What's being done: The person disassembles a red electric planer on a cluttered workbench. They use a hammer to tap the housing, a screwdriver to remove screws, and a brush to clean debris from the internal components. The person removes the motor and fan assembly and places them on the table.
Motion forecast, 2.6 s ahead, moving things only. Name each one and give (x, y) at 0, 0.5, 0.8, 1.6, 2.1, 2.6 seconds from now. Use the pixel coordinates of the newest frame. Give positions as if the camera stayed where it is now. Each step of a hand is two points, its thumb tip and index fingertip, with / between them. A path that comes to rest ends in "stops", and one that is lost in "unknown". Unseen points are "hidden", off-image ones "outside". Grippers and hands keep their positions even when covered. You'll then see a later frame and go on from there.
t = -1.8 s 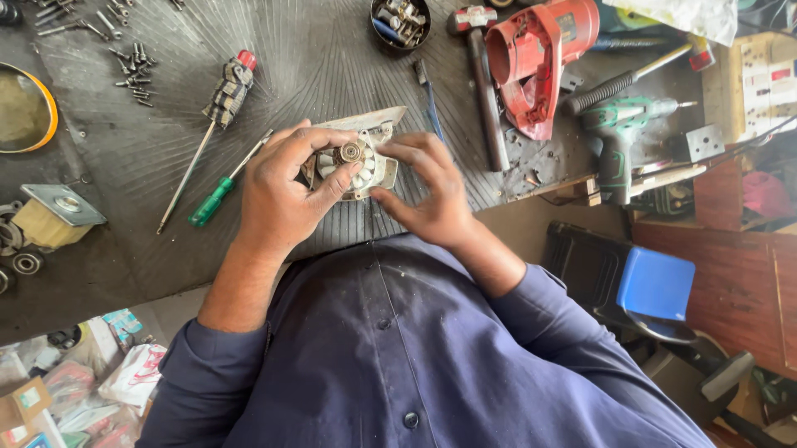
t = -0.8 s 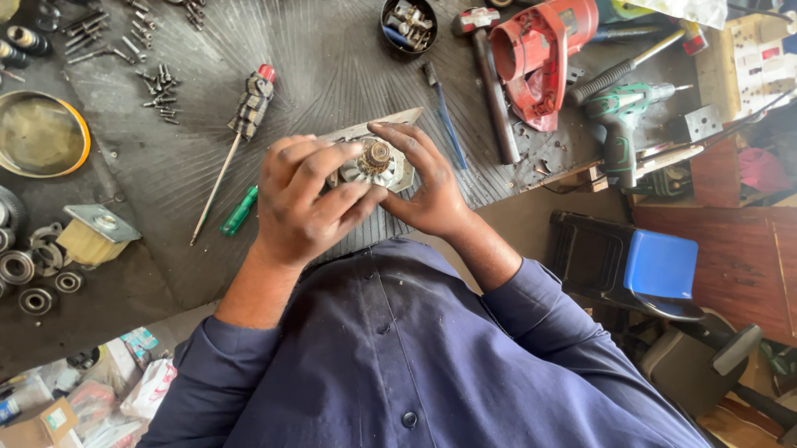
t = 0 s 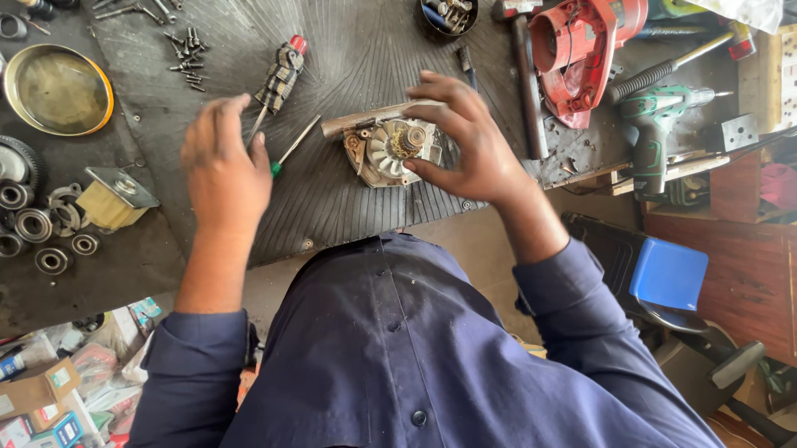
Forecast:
grey metal gear housing with base plate: (386, 149) (376, 150) (389, 145) (408, 156) (437, 153) (437, 153)
motor armature with fan: (402, 143) (413, 140) (419, 147) (419, 144) (435, 145) (435, 145)
long screwdriver with cloth-wrapped red handle: (265, 109) (260, 111) (265, 116) (285, 124) stops
steel hammer with dark brown handle: (528, 72) (528, 72) (528, 72) (528, 72) (529, 64) (631, 67)
left hand: (262, 135)/(247, 103) (246, 138)/(229, 135) (254, 147)/(241, 138) (404, 242)/(391, 232) (377, 185)/(370, 174) (407, 175)/(400, 164)
right hand: (409, 166)/(408, 115) (393, 153)/(412, 120) (399, 148)/(405, 120) (410, 156)/(424, 121) (522, 118)/(559, 87) (626, 105)/(611, 88)

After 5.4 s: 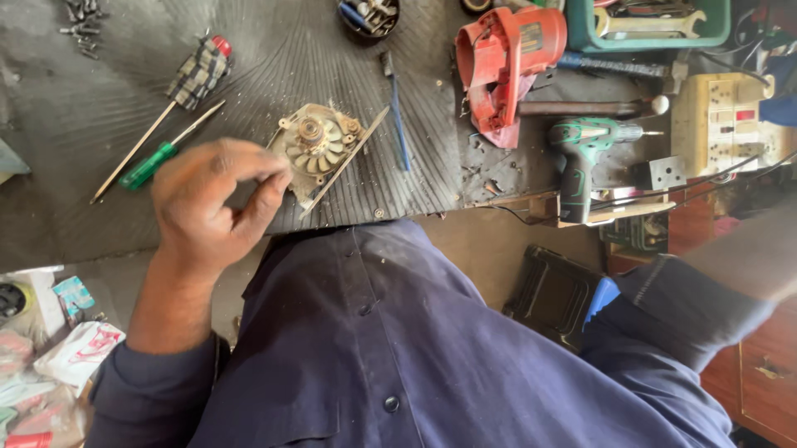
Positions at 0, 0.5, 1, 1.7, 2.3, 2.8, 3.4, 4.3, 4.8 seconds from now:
grey metal gear housing with base plate: (319, 152) (319, 152) (319, 152) (319, 152) (319, 152) (279, 156) (272, 128) (226, 165) (226, 165)
motor armature with fan: (313, 137) (313, 137) (313, 137) (313, 137) (313, 137) (302, 144) (291, 169) (375, 174) (330, 187)
red-faced mallet with ribbed black grip: hidden (460, 210) (260, 198) (198, 278) (162, 270) (145, 184) (169, 184) (89, 127) (89, 127)
small dark pinion gear: hidden hidden hidden hidden hidden hidden hidden (293, 184) (231, 209)
left hand: (286, 168)/(272, 163) (319, 271)/(312, 175) (197, 249)/(185, 218) (154, 307)/(152, 277) (118, 297)/(118, 264) (133, 233)/(127, 215) (157, 246)/(149, 222) (186, 211)/(157, 166) (228, 220)/(202, 195)

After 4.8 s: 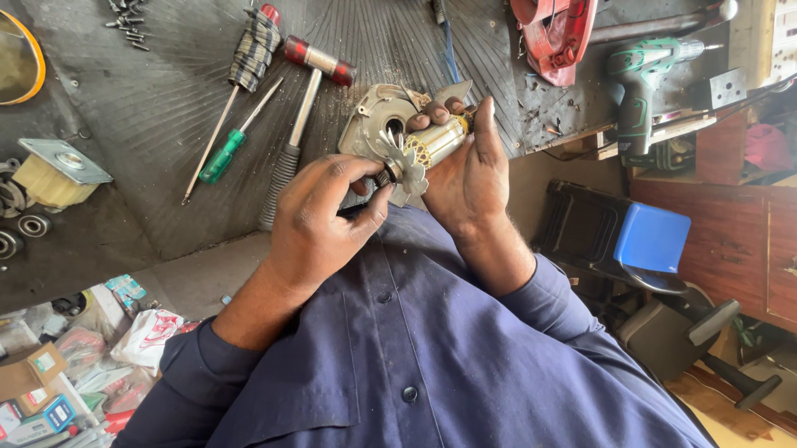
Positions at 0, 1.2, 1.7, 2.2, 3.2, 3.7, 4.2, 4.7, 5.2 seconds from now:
motor armature with fan: (433, 144) (492, 118) (501, 138) (481, 146) (482, 112) (481, 107) (490, 111) (490, 97) (487, 90)
small dark pinion gear: (384, 178) (309, 117) (325, 23) (315, 11) hidden hidden hidden hidden hidden
left hand: (388, 189)/(374, 167) (324, 131)/(312, 103) (346, 23)/(329, 4) (343, 0)/(321, 4) (440, 146)/(425, 135) unknown
right hand: (494, 101)/(460, 113) (561, 84)/(525, 94) (573, 105)/(540, 117) (562, 104)/(533, 124) (554, 76)/(532, 97) (553, 43)/(535, 74) (559, 41)/(545, 69) (567, 32)/(543, 61) (562, 26)/(540, 57)

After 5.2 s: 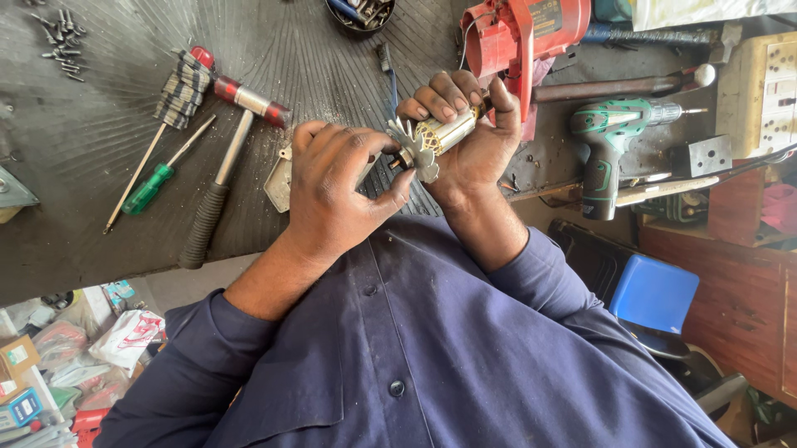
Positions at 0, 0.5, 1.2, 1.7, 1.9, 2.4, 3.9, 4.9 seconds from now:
left hand: (409, 171)/(389, 149) (406, 171)/(387, 149) (411, 172)/(386, 160) (408, 187)/(381, 131) (405, 181)/(388, 145) (406, 184)/(380, 125) (426, 204)/(389, 121) (425, 204)/(385, 132)
right hand: (504, 77)/(481, 108) (501, 78)/(478, 108) (502, 82)/(478, 112) (502, 80)/(477, 110) (501, 80)/(477, 112) (503, 80)/(478, 110) (529, 82)/(474, 119) (520, 89)/(465, 104)

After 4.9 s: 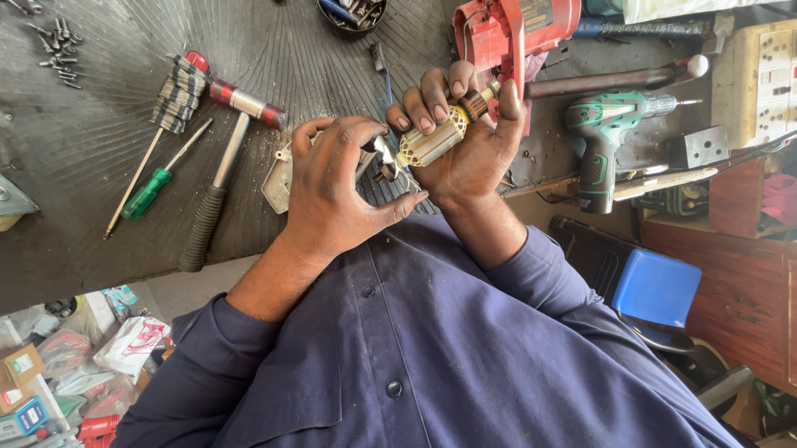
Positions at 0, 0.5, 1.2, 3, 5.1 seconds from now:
motor armature with fan: (433, 138) (422, 158) (397, 194) (343, 166) outside
left hand: (424, 200)/(382, 129) (416, 225)/(375, 172) (367, 159)/(364, 132) (296, 212)/(262, 175) unknown
right hand: (516, 82)/(461, 99) (449, 73)/(407, 124) (365, 136)/(350, 169) (282, 205)/(240, 112) unknown

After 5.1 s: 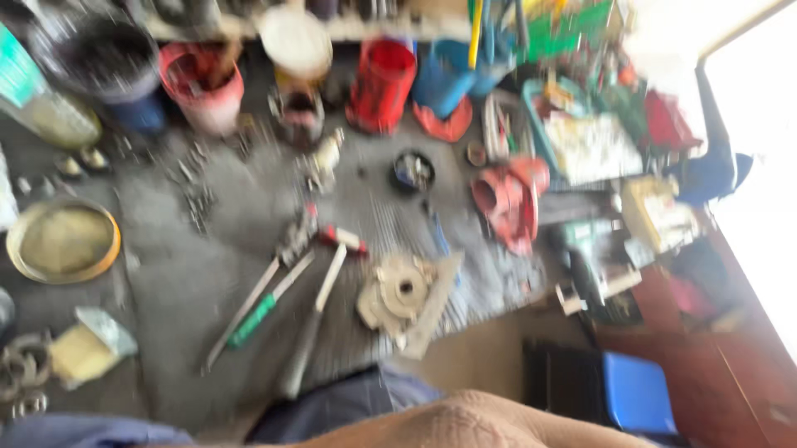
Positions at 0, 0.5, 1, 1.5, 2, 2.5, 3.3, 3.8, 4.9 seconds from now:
grey metal gear housing with base plate: (406, 299) (406, 299) (406, 299) (418, 294) (431, 278) (457, 274) (460, 284) (454, 308) (445, 282)

